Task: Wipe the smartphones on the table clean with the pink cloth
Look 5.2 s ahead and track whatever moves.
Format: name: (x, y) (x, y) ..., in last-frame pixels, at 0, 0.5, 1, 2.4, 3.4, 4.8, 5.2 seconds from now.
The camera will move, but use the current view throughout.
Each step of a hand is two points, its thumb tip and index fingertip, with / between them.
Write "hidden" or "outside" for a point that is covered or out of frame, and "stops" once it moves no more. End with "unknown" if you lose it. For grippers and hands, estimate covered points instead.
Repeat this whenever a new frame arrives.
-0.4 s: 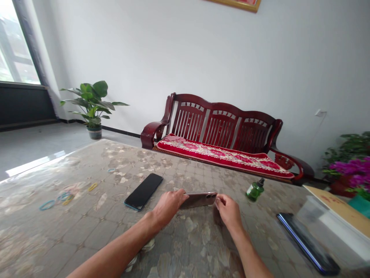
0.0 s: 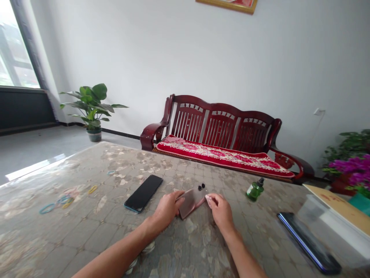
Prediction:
rose-gold smartphone with black screen: (193, 201) (195, 207) (197, 211) stops
small pink cloth: (208, 198) (206, 198) (205, 199) (199, 200) (200, 197) (193, 193) (194, 198)
left hand: (183, 200)/(186, 200) (187, 225)/(189, 213) (192, 232)/(190, 214) (198, 232)/(196, 226) (198, 231)/(196, 226) (196, 230)/(198, 226) (197, 230)/(198, 223)
right hand: (210, 197)/(207, 197) (208, 199)/(204, 202) (208, 201)/(203, 203) (203, 199)/(197, 202) (204, 197)/(199, 198) (198, 194)/(192, 197) (199, 199)/(193, 204)

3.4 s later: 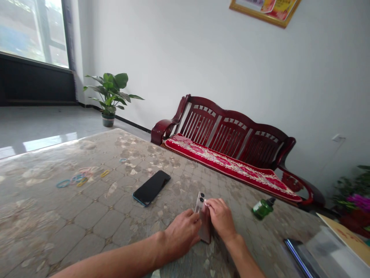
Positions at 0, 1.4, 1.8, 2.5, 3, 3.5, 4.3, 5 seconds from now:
small pink cloth: (206, 202) (199, 197) (201, 203) (204, 207) (204, 213) (204, 214) (200, 199) (207, 206)
left hand: (202, 238)/(200, 233) (198, 236)/(200, 233) (200, 236)/(201, 229) (200, 234)/(200, 232) (200, 234)/(200, 232) (197, 233)/(195, 237) (194, 231)/(195, 236) (194, 229)/(195, 235)
right hand: (211, 204)/(205, 204) (205, 199)/(198, 201) (206, 205)/(199, 208) (209, 209)/(203, 211) (210, 214)/(203, 216) (209, 216)/(202, 217) (205, 202)/(199, 204) (212, 208)/(206, 209)

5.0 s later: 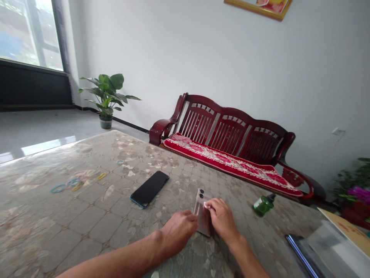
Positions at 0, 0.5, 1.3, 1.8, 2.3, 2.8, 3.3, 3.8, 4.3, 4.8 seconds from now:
rose-gold smartphone with black screen: (203, 212) (203, 213) (201, 214) (198, 214) (201, 205) (203, 208) (202, 208) (202, 208) (200, 211) (200, 211)
small pink cloth: (206, 205) (206, 205) (198, 207) (194, 209) (197, 213) (201, 214) (204, 213) (202, 221) (198, 204) (199, 209)
left hand: (194, 229)/(194, 235) (193, 230)/(195, 235) (192, 228)/(193, 232) (190, 229)/(192, 232) (190, 228)/(192, 230) (191, 227)/(190, 231) (193, 225)/(190, 230) stops
right hand: (211, 207)/(205, 208) (210, 207)/(204, 210) (203, 208)/(196, 212) (200, 208)/(193, 213) (204, 214)/(196, 218) (209, 216)/(201, 219) (211, 216)/(204, 219) (210, 221)/(201, 224) (203, 206)/(196, 209) (204, 211)/(197, 213)

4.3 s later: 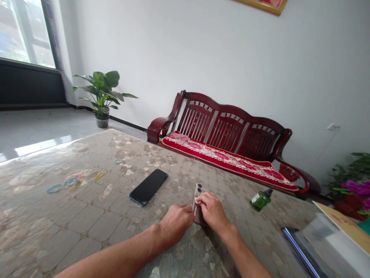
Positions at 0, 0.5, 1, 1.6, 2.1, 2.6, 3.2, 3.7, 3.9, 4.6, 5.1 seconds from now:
small pink cloth: (197, 201) (198, 205) (203, 210) (202, 208) (209, 217) (209, 217) (218, 213) (218, 217) (220, 216) (222, 204) (217, 203)
left hand: (191, 220)/(189, 225) (191, 219)/(189, 224) (191, 220)/(189, 225) (191, 218)/(189, 224) (187, 214)/(193, 220) (190, 200)/(208, 198) (191, 213)/(199, 199) (188, 219)/(194, 202) (189, 216)/(195, 205) (198, 203)/(194, 203) (198, 205)/(193, 208)
right hand: (202, 202)/(196, 206) (203, 208)/(196, 210) (208, 212)/(202, 215) (208, 210)/(200, 213) (215, 219)/(206, 221) (214, 219)/(206, 224) (221, 214)/(214, 213) (218, 212)/(215, 214) (218, 211)/(215, 211) (229, 208)/(222, 205) (223, 207)/(214, 203)

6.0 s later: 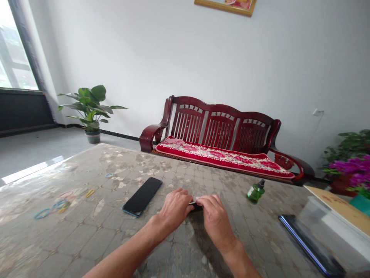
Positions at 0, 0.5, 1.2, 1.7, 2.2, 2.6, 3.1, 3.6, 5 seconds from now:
rose-gold smartphone with black screen: (195, 206) (195, 206) (197, 205) (203, 205) (210, 196) (205, 196) (206, 200) (209, 200) (185, 198)
small pink cloth: (197, 201) (199, 201) (217, 196) (214, 199) (222, 187) (217, 186) (219, 186) (219, 185) (201, 197)
left hand: (192, 206)/(189, 208) (191, 206)/(188, 207) (190, 204)/(193, 203) (200, 202)/(197, 205) (205, 194)/(206, 195) (200, 194)/(201, 194) (198, 194)/(199, 187) (205, 187)/(208, 184) (171, 191)/(170, 191)
right hand: (204, 204)/(196, 203) (205, 203)/(197, 202) (219, 197)/(215, 196) (214, 199)/(212, 198) (228, 192)/(222, 188) (225, 194)/(217, 189) (222, 190)/(219, 187) (223, 190)/(219, 187) (206, 200)/(200, 199)

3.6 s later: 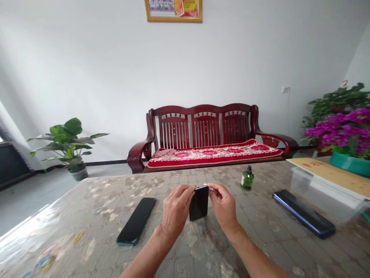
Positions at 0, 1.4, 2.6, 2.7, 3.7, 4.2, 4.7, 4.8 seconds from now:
rose-gold smartphone with black screen: (199, 204) (177, 208) (192, 229) (193, 231) (198, 225) stops
small pink cloth: (207, 185) (193, 203) (204, 198) (204, 198) (194, 197) (192, 202) (194, 205) (194, 201)
left hand: (192, 192)/(196, 187) (161, 207)/(161, 207) (178, 257)/(185, 225) (180, 258)/(188, 235) (197, 259)/(196, 240) (196, 258)/(198, 240) (196, 257)/(197, 244) (197, 257)/(197, 244)
right hand: (211, 189)/(207, 187) (198, 204)/(192, 204) (205, 198)/(204, 196) (206, 198)/(204, 197) (197, 197)/(193, 193) (198, 202)/(190, 206) (200, 206)/(192, 209) (199, 201)/(191, 205)

